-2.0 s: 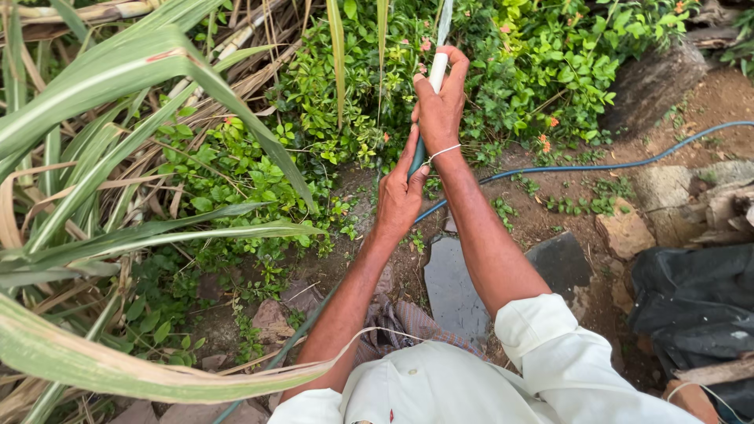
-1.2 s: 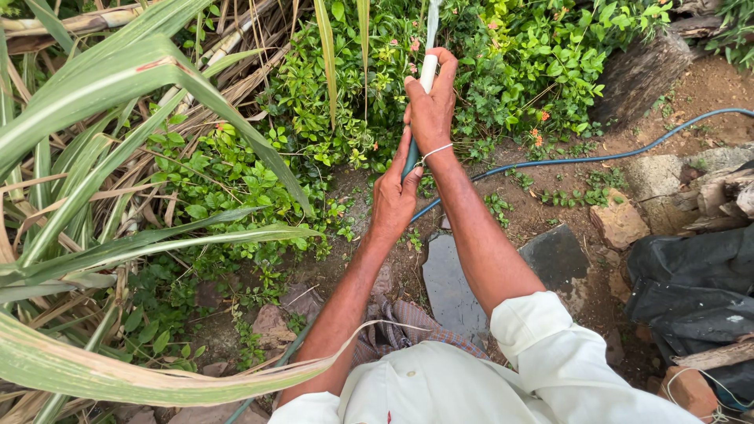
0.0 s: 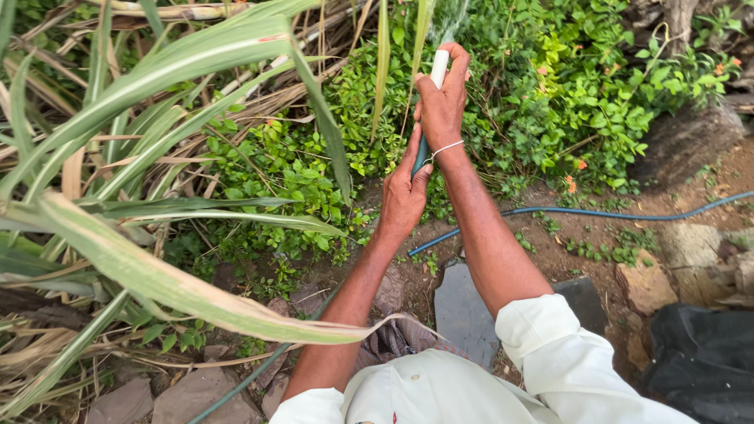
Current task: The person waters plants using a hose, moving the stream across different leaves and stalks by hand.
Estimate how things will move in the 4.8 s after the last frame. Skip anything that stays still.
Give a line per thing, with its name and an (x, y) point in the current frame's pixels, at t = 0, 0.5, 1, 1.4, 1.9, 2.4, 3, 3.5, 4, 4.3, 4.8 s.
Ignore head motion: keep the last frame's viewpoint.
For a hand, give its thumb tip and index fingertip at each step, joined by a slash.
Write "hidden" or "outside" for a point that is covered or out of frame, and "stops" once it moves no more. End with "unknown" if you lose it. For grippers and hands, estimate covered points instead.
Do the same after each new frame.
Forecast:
green garden hose with white pipe nozzle: (422, 153) (410, 149) (399, 148) (369, 148) (337, 149) (315, 152) (313, 154) (319, 154) (350, 160) (357, 165) (366, 170)
left hand: (430, 167)/(415, 126) (420, 163)/(402, 122) (409, 158)/(390, 120) (380, 158)/(356, 123) (349, 158)/(319, 124) (329, 162)/(291, 130) (328, 164)/(289, 132) (334, 164)/(298, 133) (360, 175)/(333, 139) (367, 177)/(337, 142) (376, 182)/(349, 147)
right hand: (422, 78)/(444, 49) (408, 76)/(430, 44) (393, 71)/(415, 41) (352, 72)/(366, 39) (307, 73)/(318, 37) (280, 80)/(285, 43) (278, 84)/(280, 46) (287, 86)/(288, 47) (328, 92)/(338, 61) (337, 100)/(345, 67) (350, 105)/(361, 73)

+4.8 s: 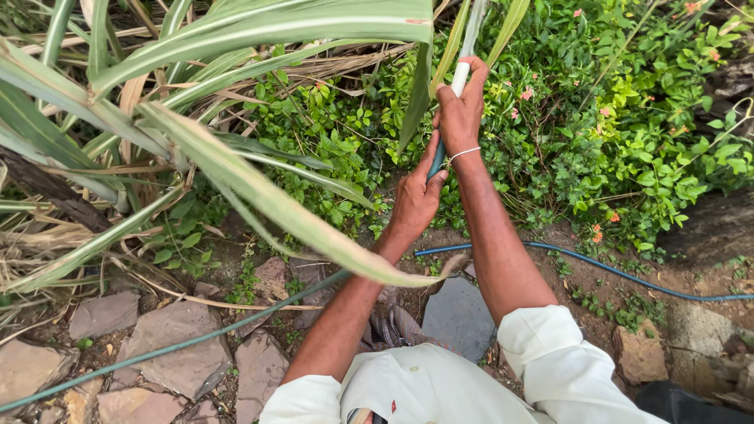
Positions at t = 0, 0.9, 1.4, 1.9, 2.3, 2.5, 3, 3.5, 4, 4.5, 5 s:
green garden hose with white pipe nozzle: (438, 157) (468, 170) (478, 175) (488, 180) (495, 183) (499, 185) (508, 191) (515, 198) (517, 201) (523, 209) (526, 211)
left hand: (447, 170)/(433, 129) (474, 184)/(468, 140) (482, 190)/(476, 147) (492, 196)/(489, 153) (498, 198)/(497, 156) (502, 201)/(502, 157) (511, 206)/(513, 165) (516, 214)/(519, 171) (519, 219)/(523, 176) (524, 226)/(529, 184) (528, 226)/(537, 182)
right hand: (444, 89)/(465, 61) (483, 102)/(508, 79) (495, 107)/(521, 87) (510, 114)/(537, 95) (517, 119)/(543, 100) (522, 123)/(548, 104) (533, 132)/(563, 115) (541, 137)/(570, 122) (545, 142)/(576, 128) (552, 151)/(583, 138) (556, 153)/(588, 141)

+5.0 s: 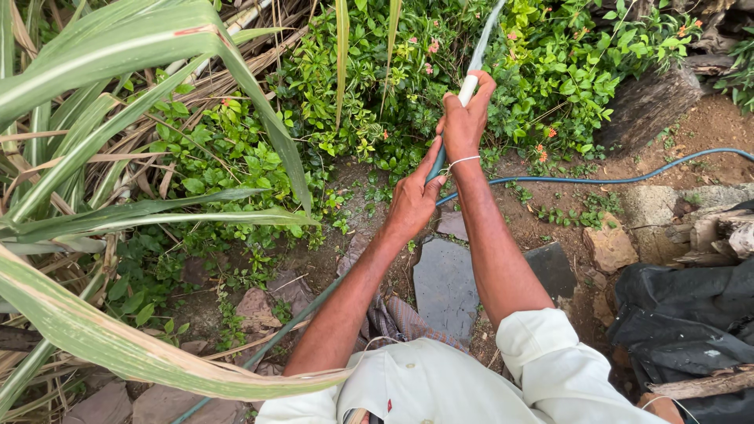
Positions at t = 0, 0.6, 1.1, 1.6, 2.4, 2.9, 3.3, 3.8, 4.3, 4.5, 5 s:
green garden hose with white pipe nozzle: (439, 163) (439, 161) (438, 160) (432, 156) (414, 148) (412, 148) (438, 165) (441, 168) (442, 171) stops
left hand: (444, 177)/(437, 132) (445, 178)/(435, 135) (442, 178)/(434, 134) (437, 174)/(426, 131) (421, 163)/(406, 121) (418, 164)/(403, 121) (443, 177)/(437, 132) (443, 185)/(437, 142) (448, 188)/(441, 145) stops
right hand: (450, 95)/(474, 73) (449, 96)/(473, 73) (447, 94)/(471, 71) (438, 89)/(459, 66) (417, 80)/(435, 53) (411, 79)/(431, 51) (452, 99)/(474, 81) (452, 101)/(476, 82) (459, 107)/(482, 88) (465, 109)/(488, 91) (463, 109)/(488, 89)

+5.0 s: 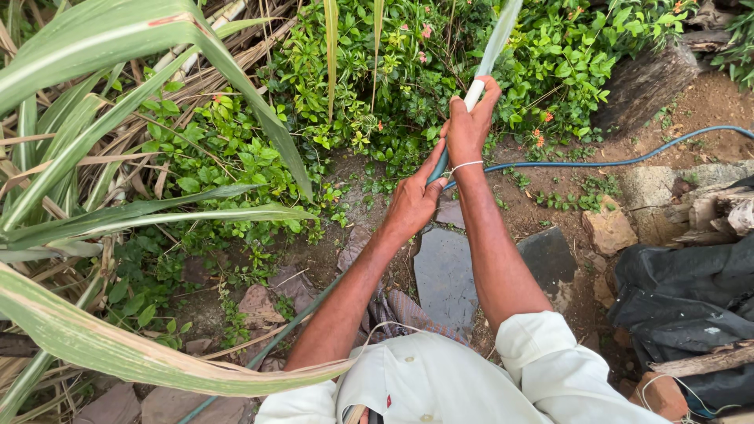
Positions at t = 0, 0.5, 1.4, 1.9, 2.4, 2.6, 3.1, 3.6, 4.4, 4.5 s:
green garden hose with white pipe nozzle: (441, 165) (434, 160) (423, 156) (421, 154) (406, 147) (402, 147) (396, 146) (393, 146) (401, 147) (401, 147)
left hand: (445, 182)/(439, 139) (439, 175)/(431, 131) (429, 173)/(419, 130) (427, 172)/(415, 129) (412, 166)/(397, 122) (410, 165)/(394, 122) (404, 160)/(387, 119) (401, 161)/(384, 118) (406, 165)/(391, 122) (407, 164)/(391, 120)
right hand: (456, 99)/(481, 78) (446, 92)/(470, 68) (431, 87)/(452, 63) (428, 86)/(451, 62) (408, 76)/(428, 48) (403, 77)/(423, 50) (396, 70)/(415, 40) (391, 72)/(411, 43) (402, 74)/(422, 48) (403, 74)/(423, 48)

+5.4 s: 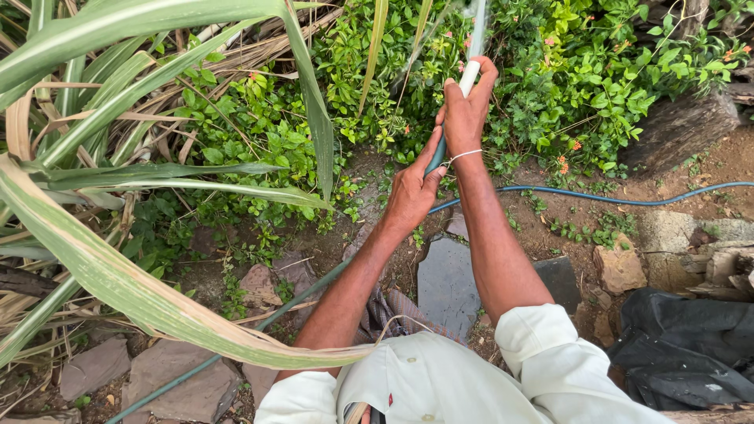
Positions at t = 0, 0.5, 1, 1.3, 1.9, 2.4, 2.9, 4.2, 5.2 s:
green garden hose with white pipe nozzle: (438, 153) (433, 150) (420, 144) (404, 142) (384, 120) (373, 114) (372, 114) (375, 105) (371, 98)
left hand: (444, 169)/(436, 126) (439, 165)/(429, 120) (426, 161)/(413, 117) (412, 155)/(395, 115) (392, 136)/(369, 92) (382, 126)/(355, 82) (382, 127)/(357, 83) (385, 123)/(355, 76) (380, 132)/(355, 86)
right hand: (450, 83)/(476, 59) (442, 78)/(467, 52) (425, 72)/(447, 42) (403, 68)/(424, 38) (381, 42)/(398, 6) (364, 33)/outside (364, 27)/outside (367, 18)/outside outside/(358, 21)

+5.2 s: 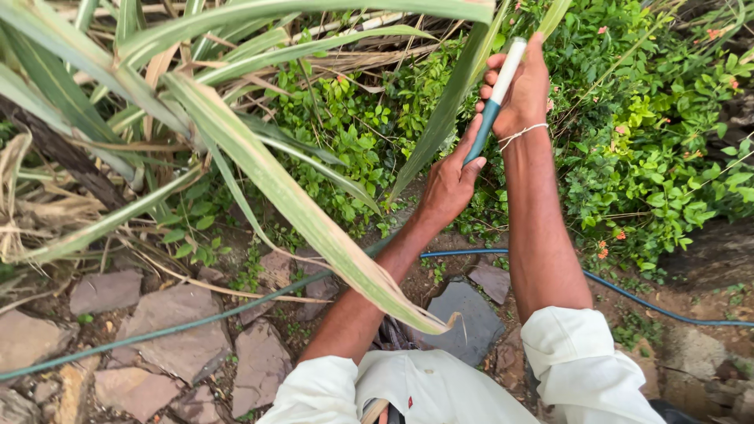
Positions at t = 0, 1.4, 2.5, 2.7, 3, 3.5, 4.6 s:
green garden hose with white pipe nozzle: (483, 132) (505, 75) (515, 91) (511, 89) (509, 95) (511, 94) hidden
left hand: (481, 163)/(474, 117) (510, 103)/(504, 43) (526, 112)/(525, 49) (521, 110)/(521, 47) (521, 115)/(522, 48) (520, 116)/(518, 54) unknown
right hand: (545, 36)/(498, 65) outside outside outside outside outside unknown

